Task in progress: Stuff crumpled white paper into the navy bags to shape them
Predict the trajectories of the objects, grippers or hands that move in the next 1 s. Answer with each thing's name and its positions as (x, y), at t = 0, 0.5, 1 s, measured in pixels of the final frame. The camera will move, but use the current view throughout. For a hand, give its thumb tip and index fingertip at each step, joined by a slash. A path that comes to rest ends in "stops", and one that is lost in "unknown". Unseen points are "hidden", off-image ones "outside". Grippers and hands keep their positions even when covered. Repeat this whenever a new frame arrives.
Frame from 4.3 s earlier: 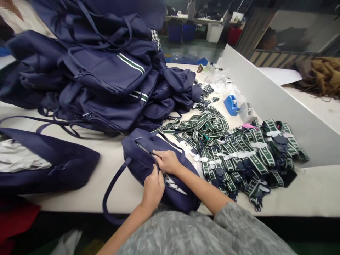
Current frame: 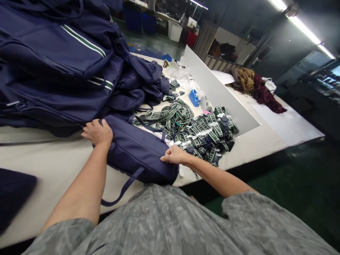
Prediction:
navy bag stuffed with white paper: (137, 151) (134, 147) (130, 146)
right hand: (162, 160)/(168, 162) (177, 173)/(182, 177) (192, 151)/(186, 148)

